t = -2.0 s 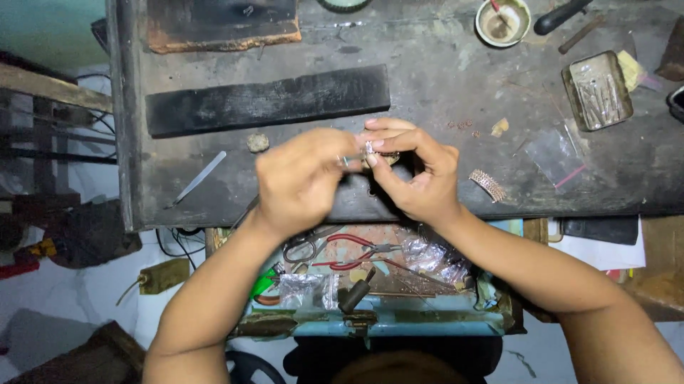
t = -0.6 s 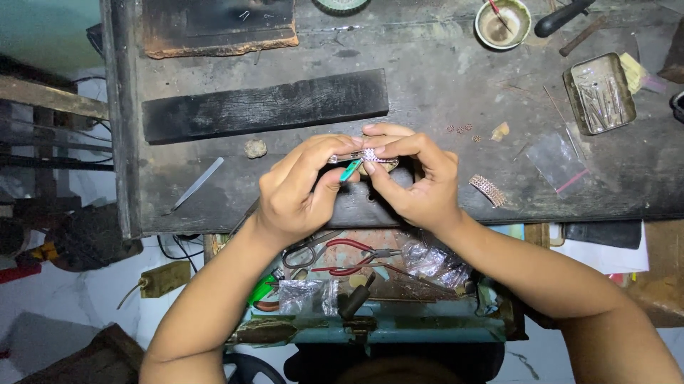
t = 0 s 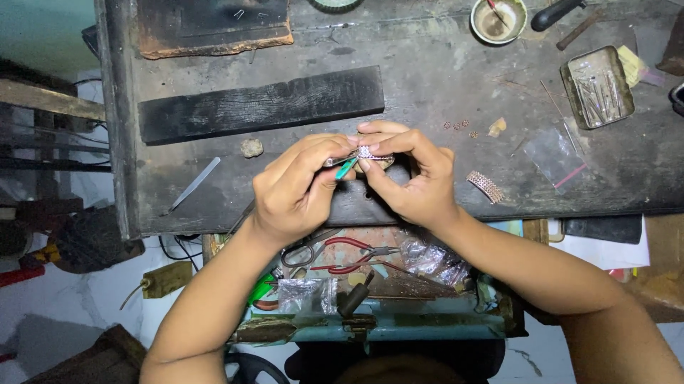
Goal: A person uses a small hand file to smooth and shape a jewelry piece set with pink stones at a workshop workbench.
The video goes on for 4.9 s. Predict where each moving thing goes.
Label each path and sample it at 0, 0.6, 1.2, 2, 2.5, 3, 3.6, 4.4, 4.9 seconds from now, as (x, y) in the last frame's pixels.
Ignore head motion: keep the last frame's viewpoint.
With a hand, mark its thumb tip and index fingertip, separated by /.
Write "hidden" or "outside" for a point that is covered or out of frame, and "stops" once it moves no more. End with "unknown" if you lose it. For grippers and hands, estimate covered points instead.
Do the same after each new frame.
metal nail clipper with green lever: (343, 163) (340, 159) (340, 161) (299, 124) (334, 171) (342, 171) stops
left hand: (345, 167)/(348, 151) (345, 150)/(349, 154) (344, 148)/(354, 156) (303, 135)/(293, 95) (347, 177)/(335, 155) (351, 178)/(341, 156) (350, 173)/(346, 154) (344, 162)/(346, 159) (349, 161)/(348, 165)

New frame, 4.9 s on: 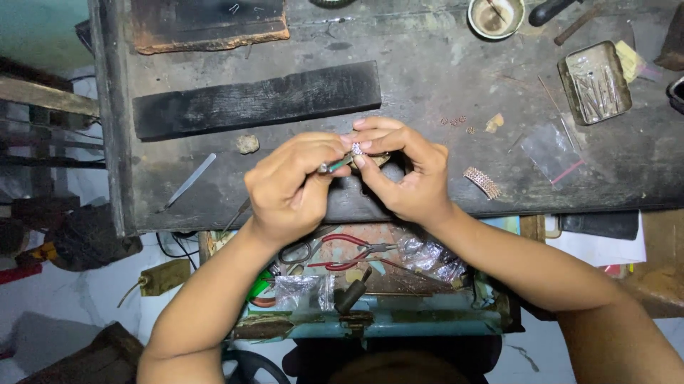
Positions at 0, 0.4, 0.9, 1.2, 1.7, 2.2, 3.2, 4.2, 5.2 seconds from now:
metal nail clipper with green lever: (336, 164) (334, 168) (318, 150) (324, 157) (332, 159) (335, 158) (337, 161) (330, 145) (286, 120)
left hand: (344, 156)/(343, 160) (337, 150)/(347, 161) (328, 148)/(325, 139) (336, 165)/(324, 142) (343, 165)/(333, 144) (348, 168)/(335, 144) (341, 163)/(341, 148) (342, 141)/(343, 143) (303, 135)/(280, 98)
right hand: (352, 152)/(360, 151) (353, 152)/(361, 151) (352, 151)/(362, 149) (352, 152)/(363, 147) (354, 153)/(370, 149) (353, 152)/(370, 150) (354, 153)/(368, 149) (356, 154)/(368, 152) (358, 146)/(372, 140)

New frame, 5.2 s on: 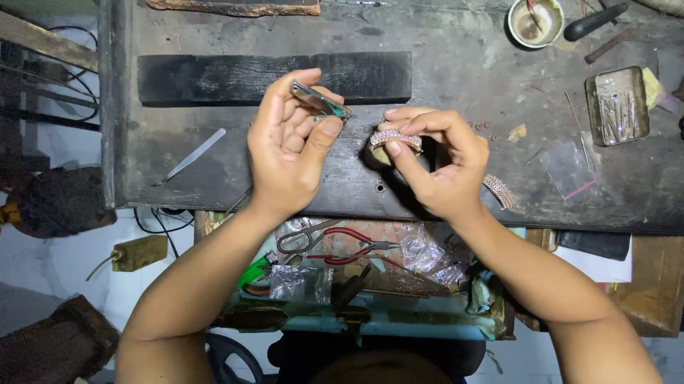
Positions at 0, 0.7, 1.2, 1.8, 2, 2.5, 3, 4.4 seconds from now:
metal nail clipper with green lever: (320, 101) (354, 143) (375, 161) (383, 159) (384, 159) (383, 164) (380, 156) (348, 132)
left hand: (337, 119)/(316, 76) (361, 152)/(354, 123) (382, 170)/(375, 142) (395, 166)/(384, 146) (394, 165)/(384, 147) (391, 161)/(387, 152) (387, 145)/(387, 148) (362, 145)/(349, 118)
right hand: (391, 139)/(406, 134) (388, 142)/(404, 133) (385, 144)/(396, 148) stops

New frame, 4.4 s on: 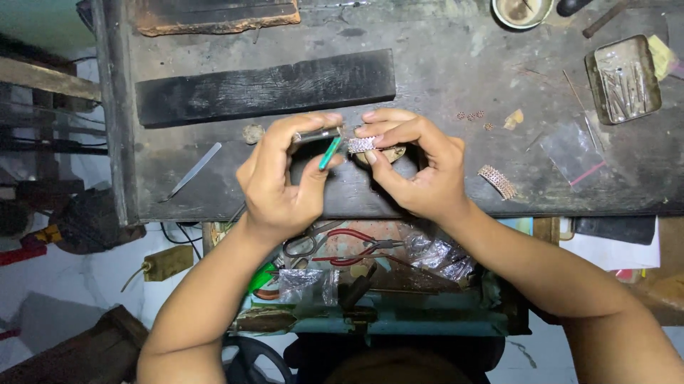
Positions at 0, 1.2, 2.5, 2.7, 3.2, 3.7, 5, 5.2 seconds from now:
metal nail clipper with green lever: (321, 140) (353, 160) (347, 153) (341, 141) (288, 111) (300, 126) (343, 160) (344, 158)
curved jewelry band with pink stones: (364, 144) (379, 144) (375, 142) (373, 146) (369, 144) (377, 150) (371, 145) (371, 144)
left hand: (336, 151)/(321, 126) (359, 163)/(359, 146) (349, 140)/(362, 148) (352, 136)/(361, 140) (312, 121)/(296, 91) (314, 143)/(284, 90) (354, 166)/(342, 143) (354, 163)/(345, 141)
right hand: (365, 144)/(376, 145) (364, 145)/(377, 144) (366, 145)/(380, 146) (365, 146)/(379, 148) (364, 144)/(380, 143) (373, 154)/(394, 147) (361, 149)/(378, 151) (362, 148)/(377, 152)

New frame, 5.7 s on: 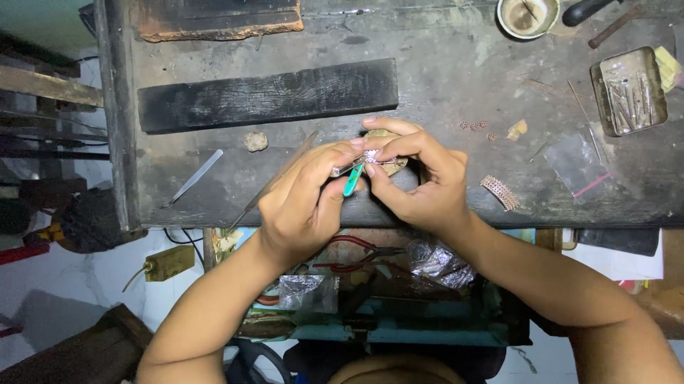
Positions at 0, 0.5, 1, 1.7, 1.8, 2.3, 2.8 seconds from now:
metal nail clipper with green lever: (349, 173) (354, 171) (352, 169) (349, 167) (351, 171) (351, 179) (360, 271)
left hand: (360, 177)/(349, 158) (362, 174)/(353, 159) (358, 171)/(349, 157) (350, 152)/(355, 161) (358, 156)/(363, 165) (353, 163)/(364, 175) (367, 270)/(383, 220)

